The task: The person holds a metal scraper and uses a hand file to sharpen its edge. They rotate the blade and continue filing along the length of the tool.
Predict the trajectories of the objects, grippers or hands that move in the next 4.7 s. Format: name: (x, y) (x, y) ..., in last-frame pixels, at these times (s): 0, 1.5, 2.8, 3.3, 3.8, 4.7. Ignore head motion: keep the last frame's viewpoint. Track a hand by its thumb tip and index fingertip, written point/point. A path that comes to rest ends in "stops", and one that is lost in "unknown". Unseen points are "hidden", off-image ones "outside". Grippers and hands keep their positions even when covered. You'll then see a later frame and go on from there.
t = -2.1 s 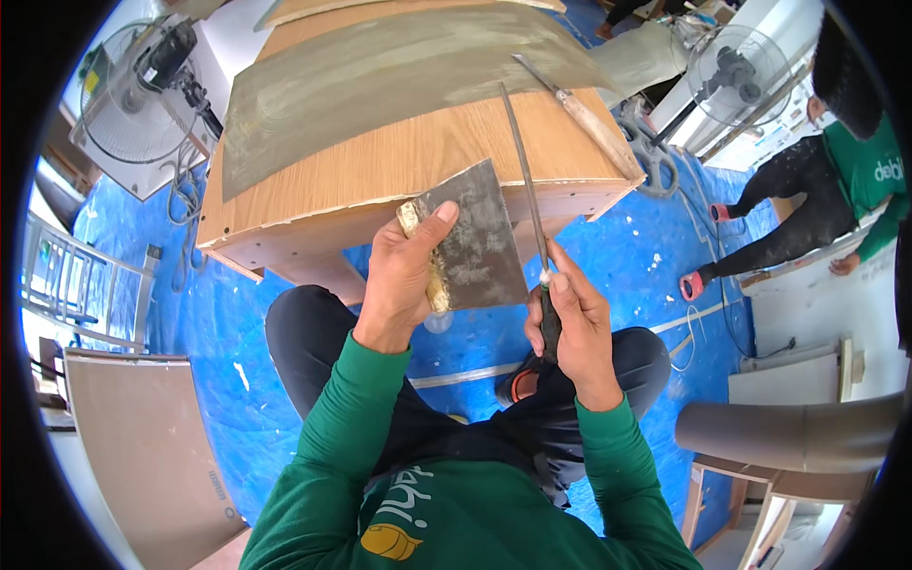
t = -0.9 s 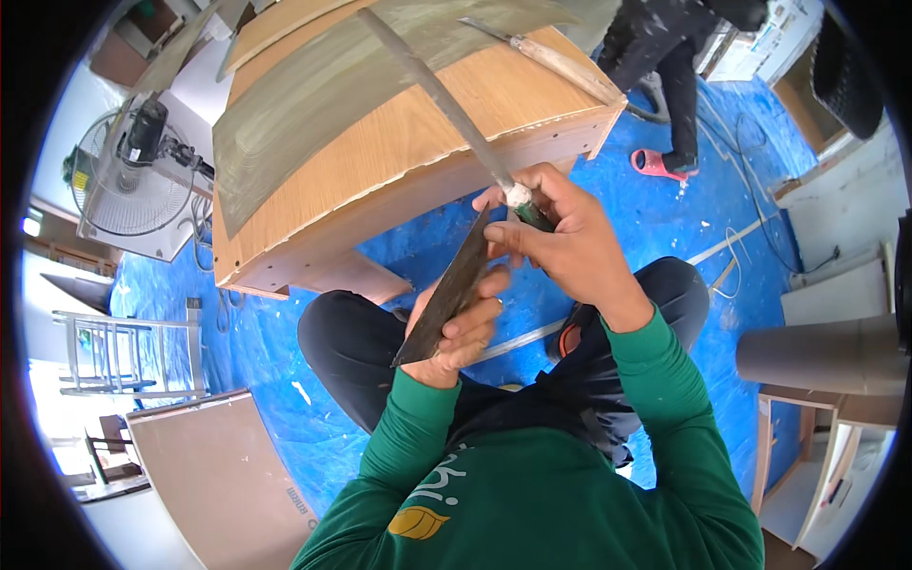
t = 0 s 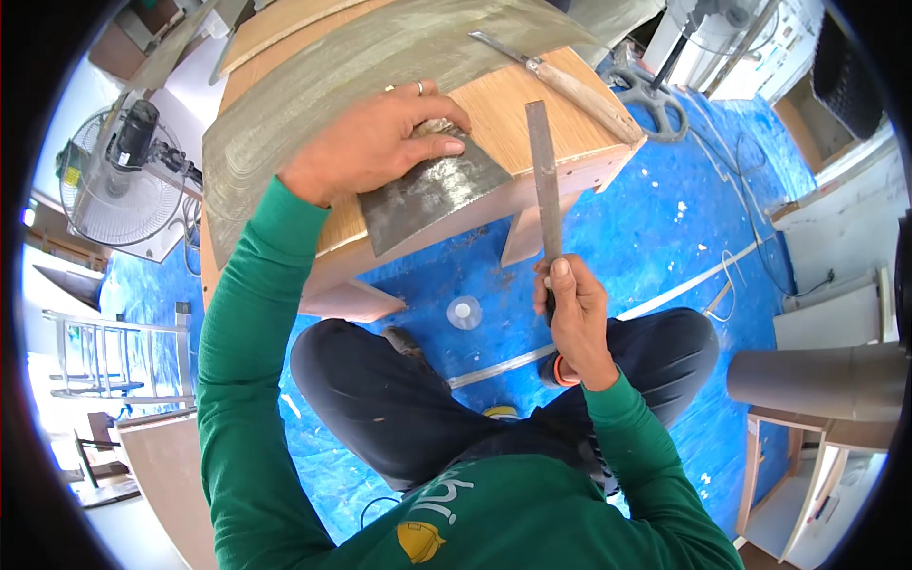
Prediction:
metal scraper with wooden grip: (428, 185) (438, 193) (438, 197) (437, 197) (443, 196) (446, 170)
hand file with green and black handle: (549, 207) (515, 180) (509, 184) (511, 170) (498, 208) (585, 259)
left hand: (457, 152)/(461, 131) (465, 164)/(482, 144) (461, 166)/(479, 149) (465, 169)/(479, 149) (465, 162)/(486, 145) (458, 186)/(470, 147)
right hand: (558, 261)/(539, 280) (521, 219)/(512, 255) (515, 219)/(506, 253) (518, 207)/(504, 244) (503, 238)/(496, 269) (583, 289)/(561, 318)

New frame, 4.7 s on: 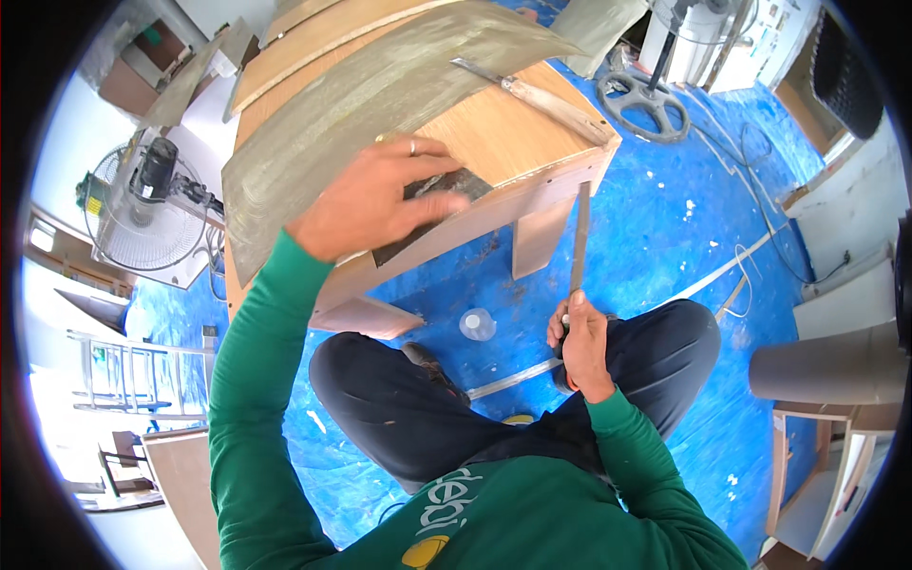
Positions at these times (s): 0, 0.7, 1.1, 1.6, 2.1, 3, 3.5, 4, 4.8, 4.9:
metal scraper with wooden grip: (432, 192) (389, 168) (389, 196) (437, 206) (446, 208) (450, 189) (460, 193) stops
hand file with green and black handle: (579, 264) (542, 279) (539, 277) (548, 275) (529, 262) (509, 275) (487, 211) (479, 227) (485, 280) (503, 234)
left hand: (443, 206)/(452, 170) (368, 174)/(362, 167) (377, 184)/(379, 171) (443, 192)/(440, 119) (424, 251)/(453, 170) (421, 199)/(443, 160) (449, 183)/(470, 147) stops
right hand: (578, 292)/(560, 323) (548, 306)/(539, 337) (546, 304)/(537, 335) (554, 302)/(541, 335) (542, 287)/(528, 322) (527, 296)/(532, 329) (501, 242)/(495, 278) (489, 262)/(490, 293) (504, 310)/(508, 334) (513, 279)/(509, 295)

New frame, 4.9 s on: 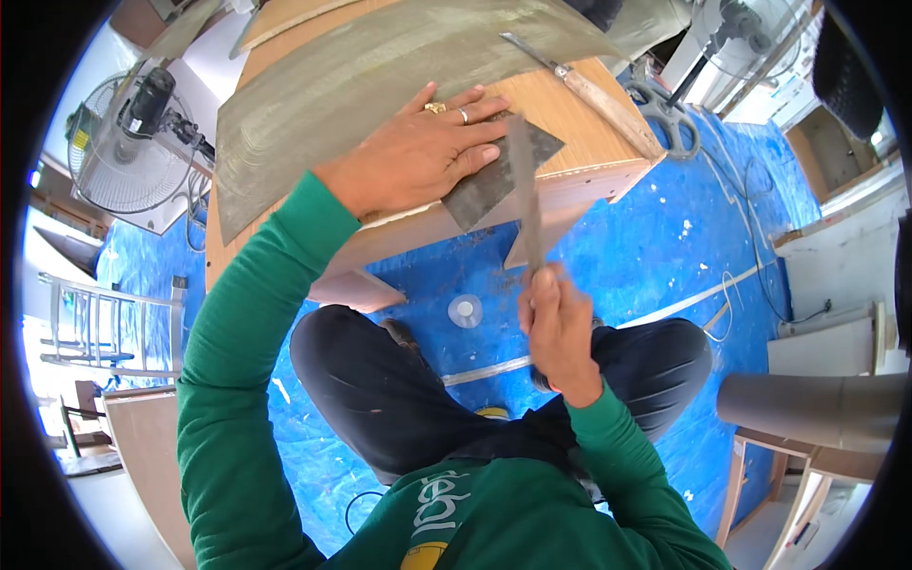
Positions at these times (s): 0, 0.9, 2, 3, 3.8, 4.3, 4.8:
metal scraper with wooden grip: (494, 168) (496, 161) (467, 131) (482, 169) (484, 191) (507, 226) (514, 220)
hand file with green and black handle: (530, 225) (573, 338) (561, 338) (548, 338) (545, 339) (583, 334) (559, 275)
left hand: (488, 157)/(507, 122) (473, 161)/(487, 112) (418, 128)/(427, 147) (436, 148)/(444, 139) (453, 164)/(457, 152) (473, 207)/(483, 202) (474, 207)/(492, 202)
right hand: (535, 275)/(523, 290) (583, 394)/(587, 350) (550, 389)/(569, 348) (542, 387)/(555, 352) (538, 391)/(549, 360) (573, 380)/(571, 352) (553, 366)/(569, 305)

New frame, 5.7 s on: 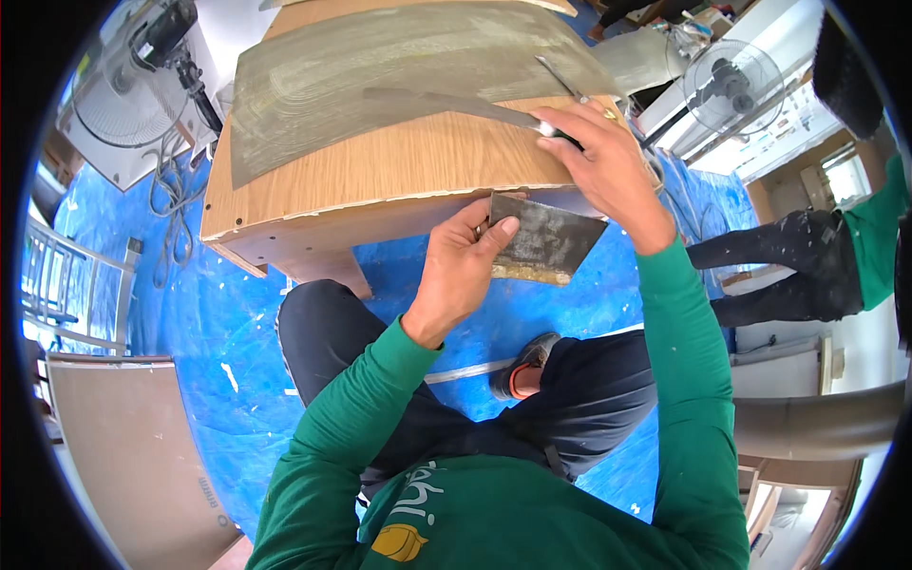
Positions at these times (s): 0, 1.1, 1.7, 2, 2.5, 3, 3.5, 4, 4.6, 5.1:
metal scraper with wooden grip: (542, 238) (541, 232) (537, 219) stops
chisel with wooden handle: (587, 104) (607, 126) (571, 237) (538, 258) (534, 259) (540, 261) (545, 247) (553, 257) (529, 257) (533, 262)
left hand: (513, 219)/(521, 204) (504, 211)/(519, 199) (505, 204)/(517, 215) (506, 204)/(517, 214) (505, 204)/(517, 211) (508, 208)/(514, 215) (507, 204)/(512, 211) stops
right hand: (547, 142)/(543, 114) (629, 157)/(640, 142) (569, 286)/(585, 242) (545, 323)/(554, 271) (545, 321)/(552, 268) (548, 324)/(557, 273) (554, 309)/(564, 254) (537, 319)/(558, 271) (544, 304)/(542, 253) (551, 300)/(547, 253)

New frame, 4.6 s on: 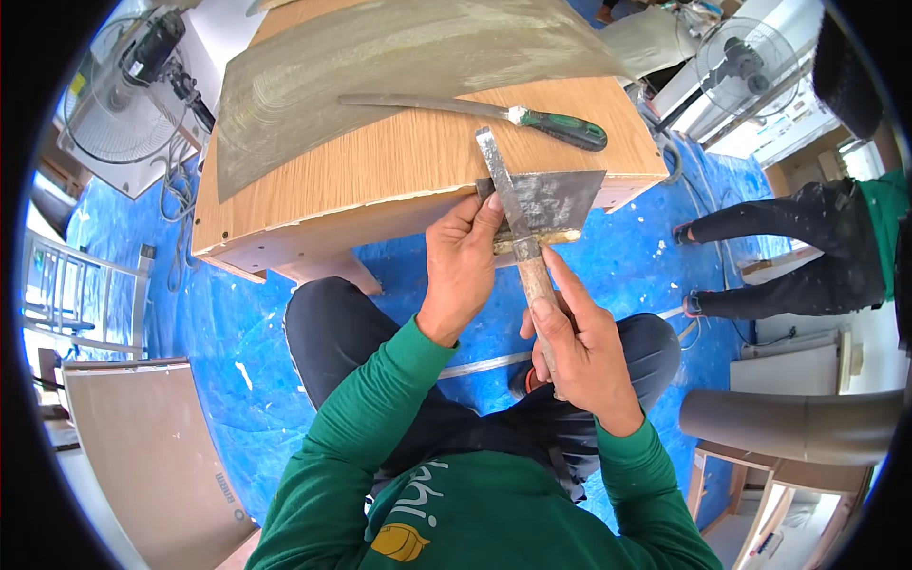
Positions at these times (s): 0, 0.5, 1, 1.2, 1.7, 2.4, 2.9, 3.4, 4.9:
chisel with wooden handle: (529, 254) (532, 259) (524, 238) (522, 225) (540, 260) (523, 226) (542, 257) stops
right hand: (542, 306)/(542, 250) (549, 302)/(547, 250) (535, 287)/(537, 235) (536, 268)/(536, 218) (557, 307)/(555, 255) (534, 270)/(538, 214) (558, 301)/(555, 252) (558, 299)/(556, 252) (560, 309)/(555, 257)

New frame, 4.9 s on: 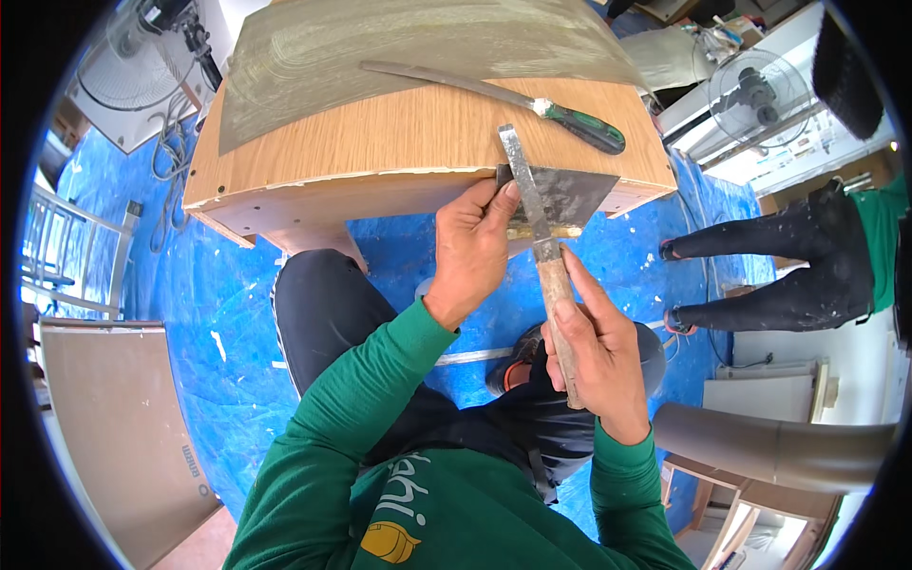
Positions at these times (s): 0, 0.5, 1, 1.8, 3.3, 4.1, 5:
chisel with wooden handle: (549, 259) (553, 262) (563, 238) (549, 253) (549, 252) (544, 263) (550, 263)
right hand: (564, 307)/(561, 253) (564, 302)/(564, 254) (572, 289)/(575, 236) (562, 301)/(562, 247) (562, 296)/(563, 248) (560, 306)/(555, 258) (565, 307)/(563, 260)

